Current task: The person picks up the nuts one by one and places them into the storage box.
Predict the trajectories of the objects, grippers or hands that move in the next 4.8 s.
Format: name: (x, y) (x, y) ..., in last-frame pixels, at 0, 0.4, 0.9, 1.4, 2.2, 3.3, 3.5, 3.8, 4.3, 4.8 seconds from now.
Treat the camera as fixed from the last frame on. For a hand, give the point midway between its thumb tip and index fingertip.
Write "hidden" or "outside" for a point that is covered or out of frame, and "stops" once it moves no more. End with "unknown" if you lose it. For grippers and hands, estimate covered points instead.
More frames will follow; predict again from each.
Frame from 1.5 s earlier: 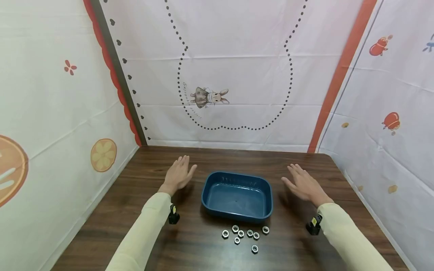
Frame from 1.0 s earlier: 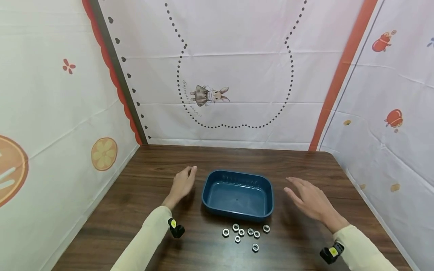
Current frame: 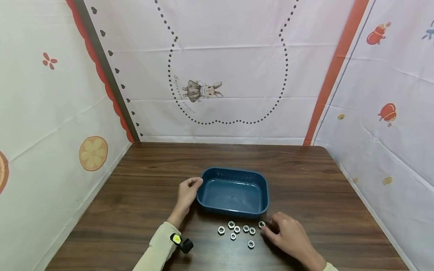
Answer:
silver hex nut: (262, 224) (262, 225) (265, 224) (261, 192) (219, 176) (214, 185) stops
right hand: (264, 230) (259, 231) (262, 228) (256, 195) (215, 180) (210, 188) (212, 179) (227, 175) (253, 224) (247, 248)

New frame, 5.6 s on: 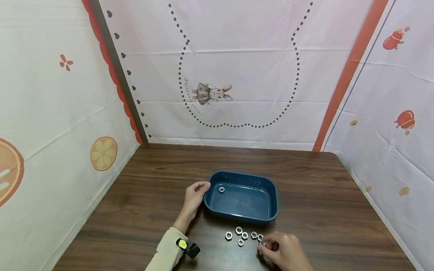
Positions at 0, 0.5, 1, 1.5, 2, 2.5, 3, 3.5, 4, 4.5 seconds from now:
silver hex nut: (262, 243) (262, 226) (248, 185) (233, 182) (231, 188) stops
right hand: (257, 247) (258, 230) (243, 188) (228, 184) (226, 191) (225, 190) (239, 178) (260, 218) (259, 241) (258, 244)

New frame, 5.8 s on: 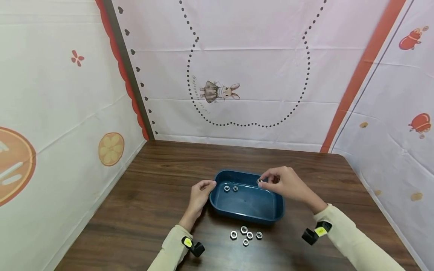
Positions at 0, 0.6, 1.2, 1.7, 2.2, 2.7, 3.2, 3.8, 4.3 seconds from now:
silver hex nut: (260, 181) (244, 176) (243, 184) (245, 188) stops
right hand: (257, 184) (241, 178) (239, 186) (241, 192) (241, 180) (251, 215) (255, 236) (256, 239) (256, 232)

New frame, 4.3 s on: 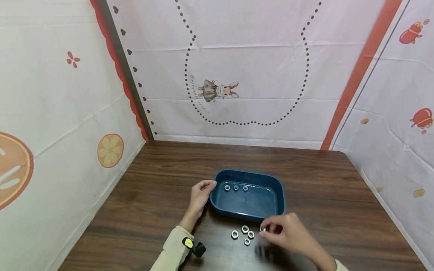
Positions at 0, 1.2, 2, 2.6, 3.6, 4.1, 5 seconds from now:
silver hex nut: (262, 229) (237, 186) (232, 194) stops
right hand: (257, 232) (232, 188) (228, 197) (239, 182) (246, 245) stops

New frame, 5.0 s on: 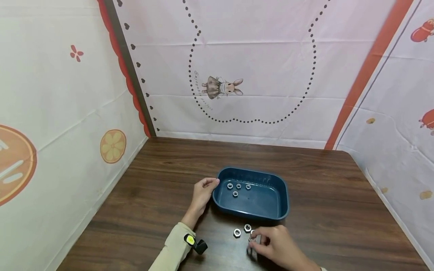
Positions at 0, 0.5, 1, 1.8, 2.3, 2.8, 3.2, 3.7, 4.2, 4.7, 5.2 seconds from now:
silver hex nut: (251, 239) (255, 188) (246, 179) (243, 191) stops
silver hex nut: (252, 233) (252, 233) (252, 233) (252, 233) (252, 233) (252, 233) (253, 233) (252, 236) (250, 233) (244, 193) (234, 182)
right hand: (247, 242) (251, 192) (243, 180) (238, 192) (237, 188) (250, 211) (250, 238) (247, 239) (245, 234) (240, 196) (230, 184)

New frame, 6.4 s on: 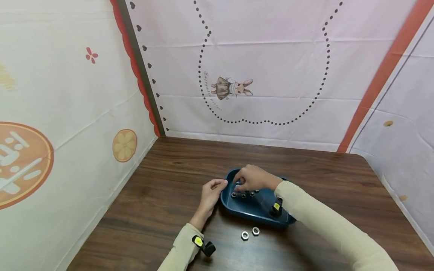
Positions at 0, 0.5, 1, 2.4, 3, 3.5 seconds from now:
silver hex nut: (245, 236) (245, 236) (245, 235) (261, 206) (254, 182) (258, 187)
right hand: (231, 188) (247, 199) (240, 237) (255, 210) (250, 184) (253, 191)

